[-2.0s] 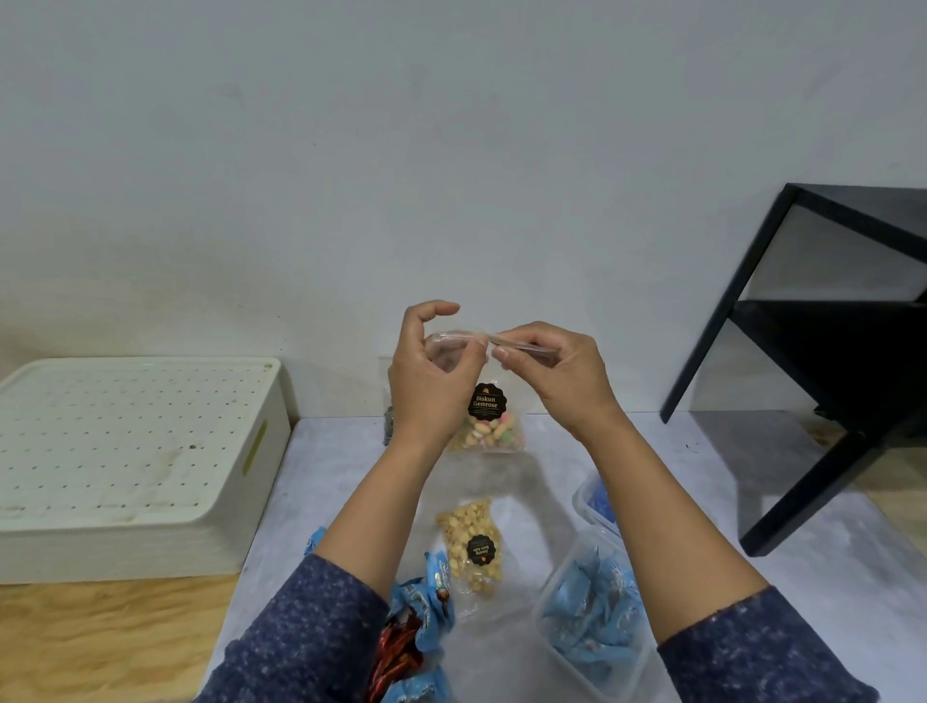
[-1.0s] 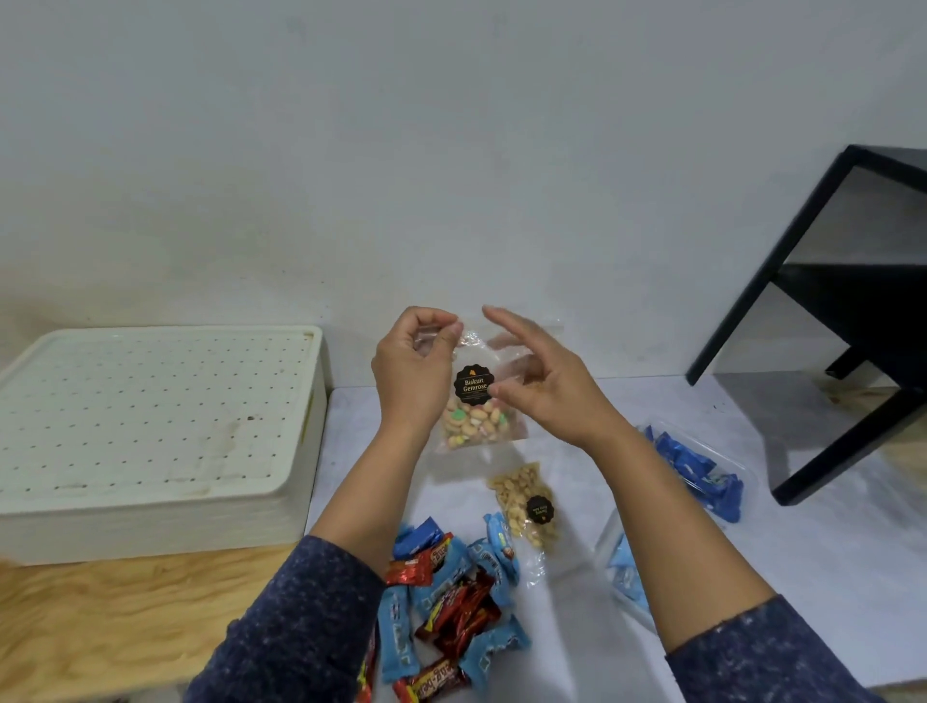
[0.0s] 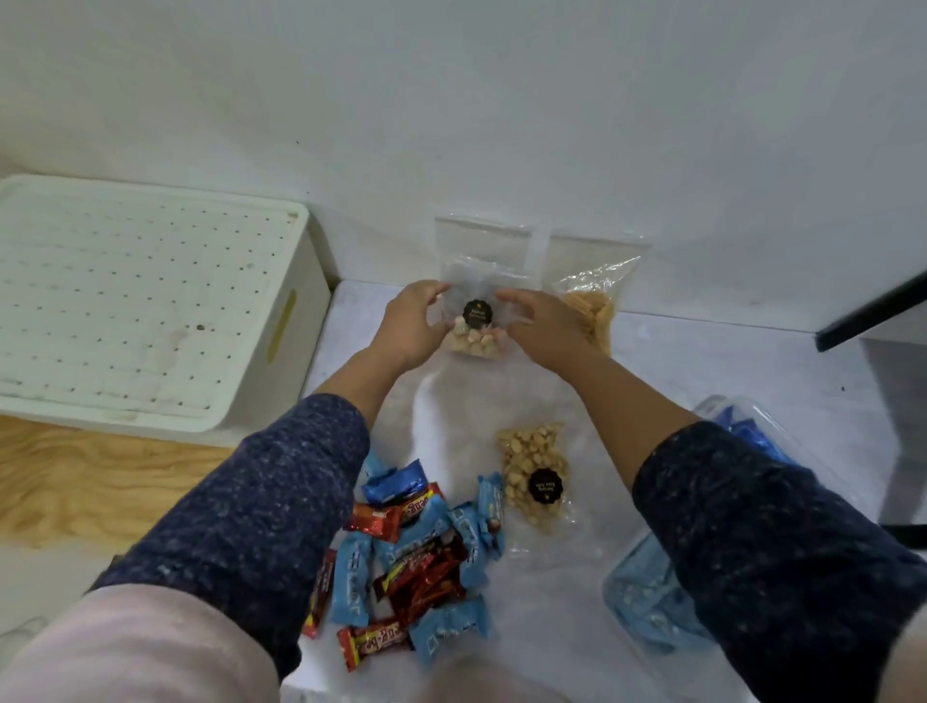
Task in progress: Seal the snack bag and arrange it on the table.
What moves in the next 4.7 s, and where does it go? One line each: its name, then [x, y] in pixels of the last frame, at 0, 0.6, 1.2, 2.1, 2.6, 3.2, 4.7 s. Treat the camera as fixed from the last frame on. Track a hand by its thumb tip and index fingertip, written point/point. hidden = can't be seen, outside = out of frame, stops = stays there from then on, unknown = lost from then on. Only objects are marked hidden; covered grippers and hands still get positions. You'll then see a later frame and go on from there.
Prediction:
clear bag of round yellow snacks: [535, 478] [539, 475] [542, 457] [552, 373] [545, 328] [549, 345] [531, 394]
left hand: [452, 322]/[446, 285] [521, 512]/[538, 457] [531, 542]/[539, 454] [512, 317]/[526, 321] [490, 262]/[499, 275] [498, 265]/[505, 268] [550, 329]/[548, 329]
right hand: [507, 327]/[496, 295] [552, 483]/[542, 432] [555, 498]/[551, 449] [639, 348]/[648, 349] [652, 289]/[656, 308] [645, 272]/[644, 296] [565, 333]/[568, 348]

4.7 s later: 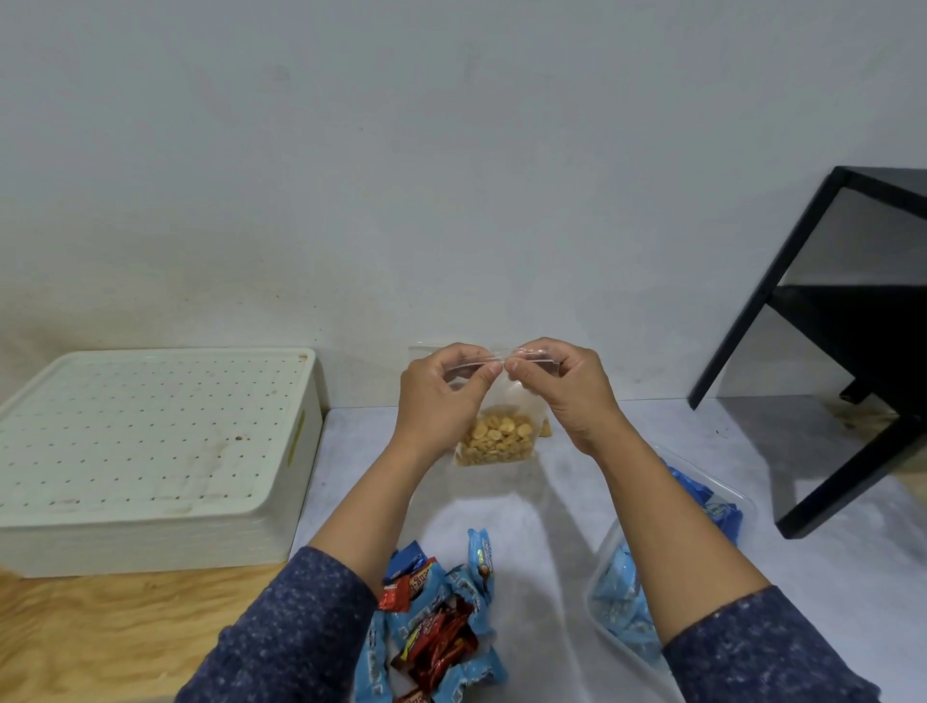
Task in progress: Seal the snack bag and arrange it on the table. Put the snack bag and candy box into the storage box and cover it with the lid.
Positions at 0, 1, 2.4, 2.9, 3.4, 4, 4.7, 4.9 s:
clear bag of round yellow snacks: [497, 417] [488, 409] [523, 461] [514, 440] [517, 426] [527, 401] stops
left hand: [499, 361]/[498, 360] [464, 352]/[470, 346] [517, 444]/[519, 416] [498, 423]/[510, 401] [490, 396]/[469, 380] [237, 497]/[190, 483] [200, 503]/[138, 494] [188, 488]/[153, 495]
right hand: [507, 363]/[510, 366] [496, 358]/[495, 352] [541, 437]/[534, 425] [543, 409]/[527, 403] [548, 388]/[549, 366] [367, 459]/[379, 411] [276, 486]/[264, 441] [276, 480]/[276, 439]

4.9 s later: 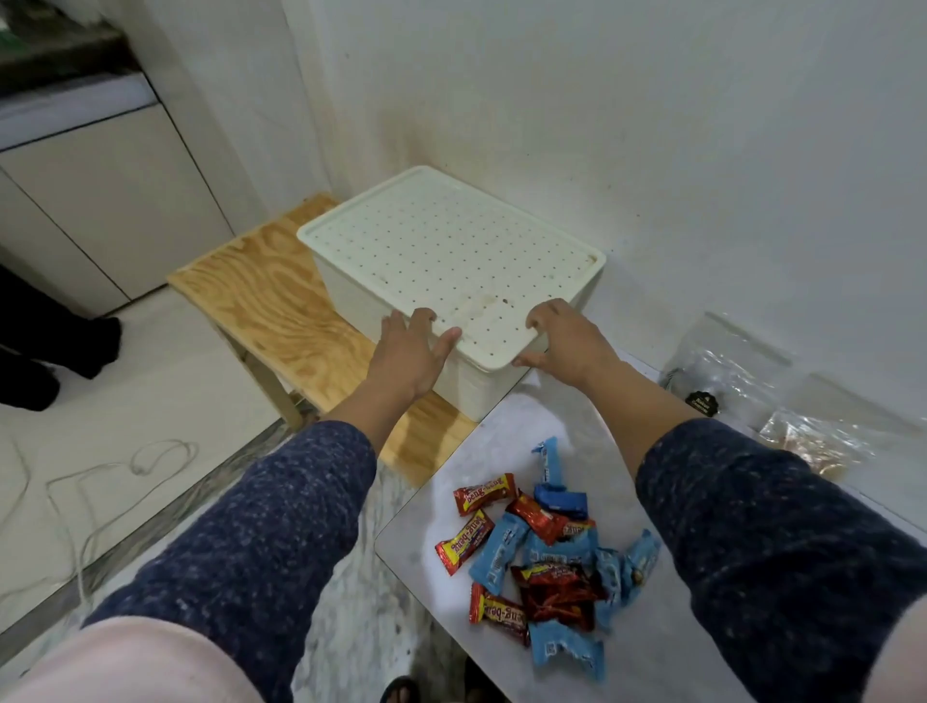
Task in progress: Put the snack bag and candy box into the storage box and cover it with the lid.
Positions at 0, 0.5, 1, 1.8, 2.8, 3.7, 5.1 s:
white perforated lid: [450, 261] [454, 248] [415, 174] [223, 238] [287, 285] [282, 265] [282, 265]
left hand: [455, 325]/[429, 312] [446, 286]/[403, 266] [373, 237]/[322, 201] [148, 290]/[110, 272] [236, 267]/[231, 253] [297, 373]/[324, 335] [697, 408]/[701, 370]
right hand: [514, 361]/[531, 325] [494, 345]/[524, 305] [414, 340]/[463, 280] [167, 345]/[210, 296] [282, 282]/[299, 264] [316, 424]/[378, 418] [813, 516]/[862, 486]

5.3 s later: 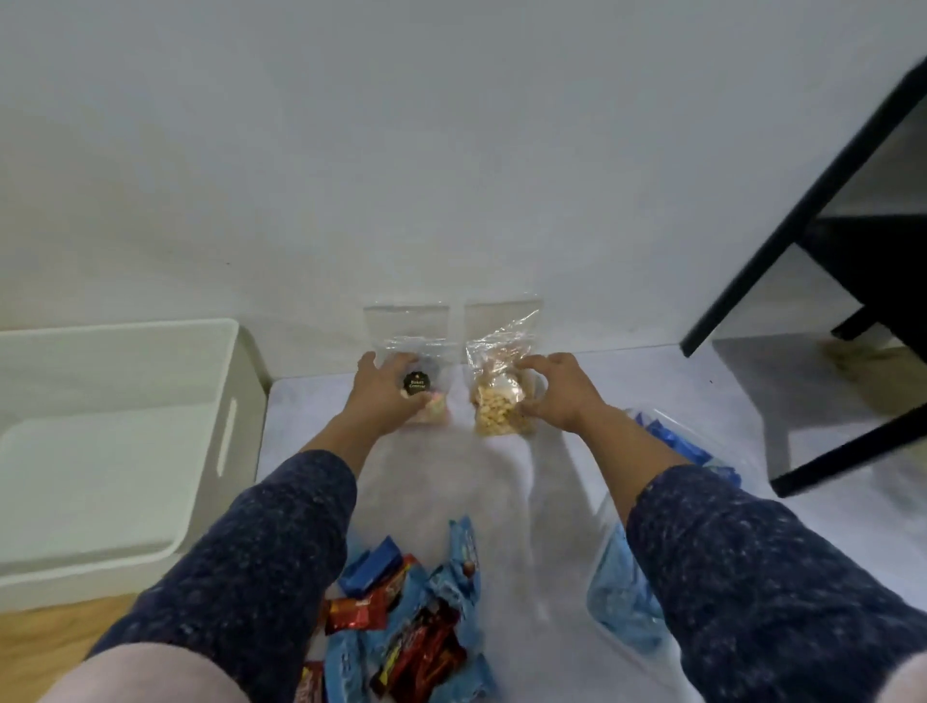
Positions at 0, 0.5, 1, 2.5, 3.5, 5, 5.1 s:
clear bag of pastel snacks: [420, 387] [435, 395] [369, 333] [122, 409] stops
clear bag of round yellow snacks: [500, 394] [496, 402] [442, 350] [182, 402] [185, 409] stops
clear bag of dark swirl snacks: [408, 335] [408, 335] [408, 335] [408, 335] [400, 362] [217, 291] [117, 299]
clear bag of orange stick snacks: [503, 338] [503, 338] [503, 338] [503, 338] [484, 367] [325, 289] [235, 293]
left hand: [431, 395]/[415, 356] [414, 372]/[423, 363] [354, 311]/[364, 299] [103, 362]/[110, 350] [378, 362]/[367, 332] [207, 279]/[202, 242] [108, 281]/[100, 246]
right hand: [518, 410]/[516, 363] [510, 377]/[501, 363] [442, 334]/[432, 322] [185, 361]/[202, 353] [465, 372]/[488, 344] [331, 281]/[294, 248] [233, 283]/[202, 248]

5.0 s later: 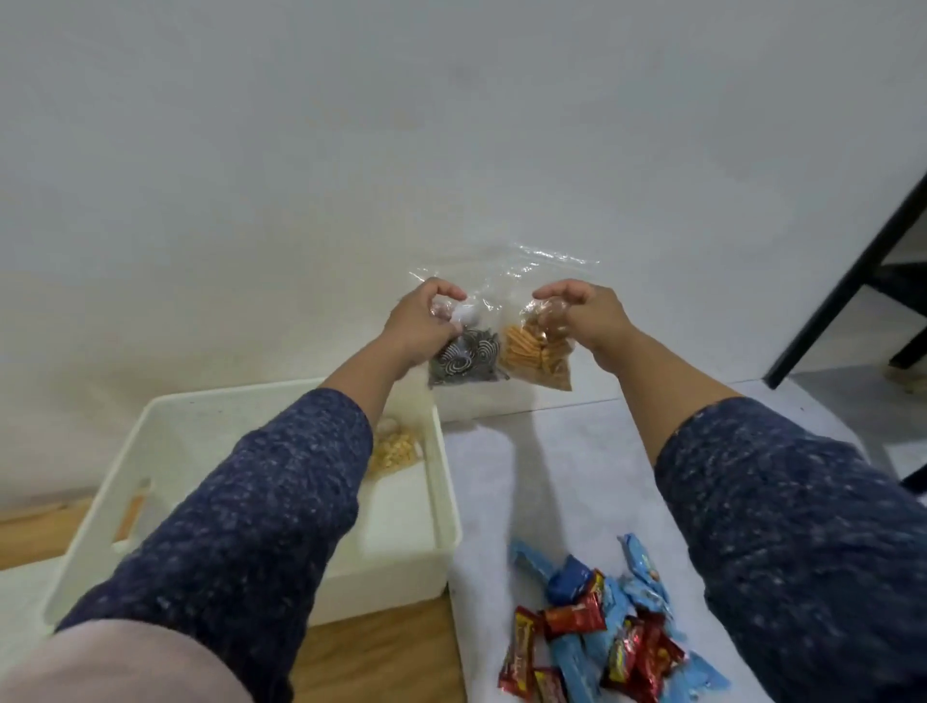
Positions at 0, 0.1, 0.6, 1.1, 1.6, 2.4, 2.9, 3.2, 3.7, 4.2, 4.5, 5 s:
clear bag of dark swirl snacks: [463, 338] [403, 346] [304, 482] [323, 482] [318, 496] stops
clear bag of orange stick snacks: [539, 333] [487, 336] [379, 461] [390, 468] [382, 459] stops
clear box of dark blue candies: [771, 469] [771, 469] [771, 469] [771, 469] [771, 469] [771, 469] [771, 469] [772, 482] [737, 466] [768, 447] [792, 517] [789, 555]
clear box of light blue candies: [776, 574] [776, 574] [776, 574] [776, 574] [776, 574] [776, 574] [776, 574] [776, 574] [776, 574] [776, 574] [776, 574] [784, 621]
left hand: [460, 328]/[464, 301] [397, 332]/[400, 307] [298, 471]/[299, 451] [320, 439]/[311, 416] [368, 331]/[324, 296] [815, 390]/[746, 359] [860, 492]/[799, 456] [837, 497]/[783, 467] [797, 475]/[746, 426] [826, 450]/[789, 422] [853, 531]/[815, 484] [858, 595]/[807, 522]
right hand: [550, 325]/[535, 301] [489, 329]/[476, 304] [376, 445]/[352, 429] [387, 415]/[380, 394] [513, 338]/[533, 310] outside outside [904, 515]/[881, 482] [830, 482]/[804, 431] [847, 465]/[838, 414] [882, 560]/[871, 489] [872, 626]/[868, 539]

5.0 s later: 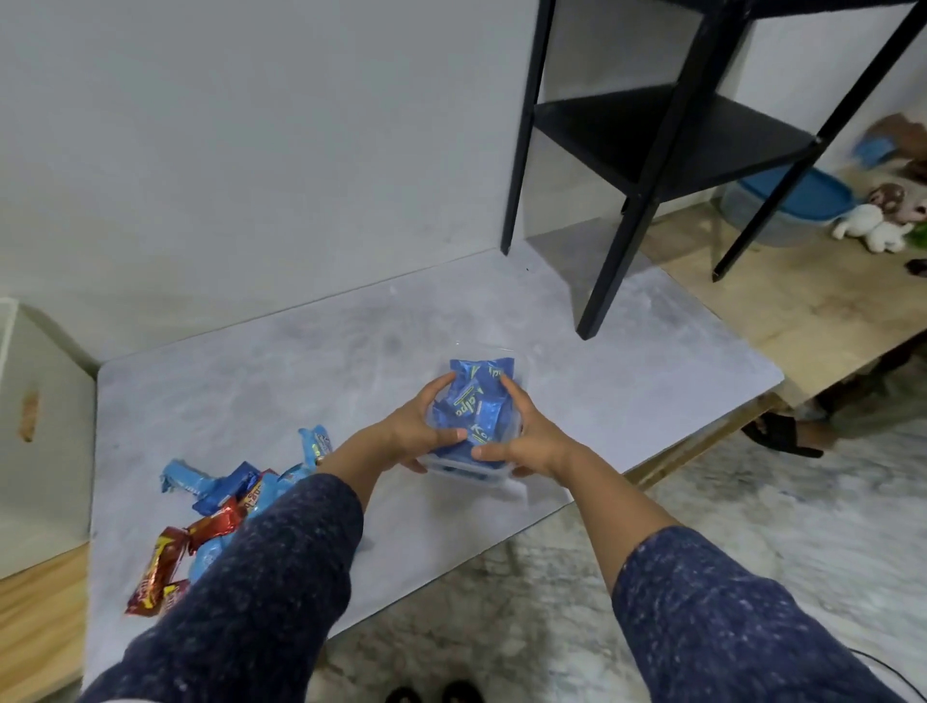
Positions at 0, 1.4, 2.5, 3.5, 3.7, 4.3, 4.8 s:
clear box of dark blue candies: [474, 409] outside outside outside stops
clear box of light blue candies: [466, 467] outside outside outside stops
pile of red and blue wrapped candies: [220, 519] [220, 519] [220, 519] [220, 519] [220, 519] [232, 544] [256, 517]
left hand: [470, 431]/[453, 376] outside outside outside [78, 671]/[33, 575] [239, 630]/[230, 550] [244, 589]/[221, 569]
right hand: [472, 455]/[503, 379] outside outside outside/[52, 521] [162, 683]/[221, 546] [231, 643]/[232, 547] [268, 567]/[272, 532]

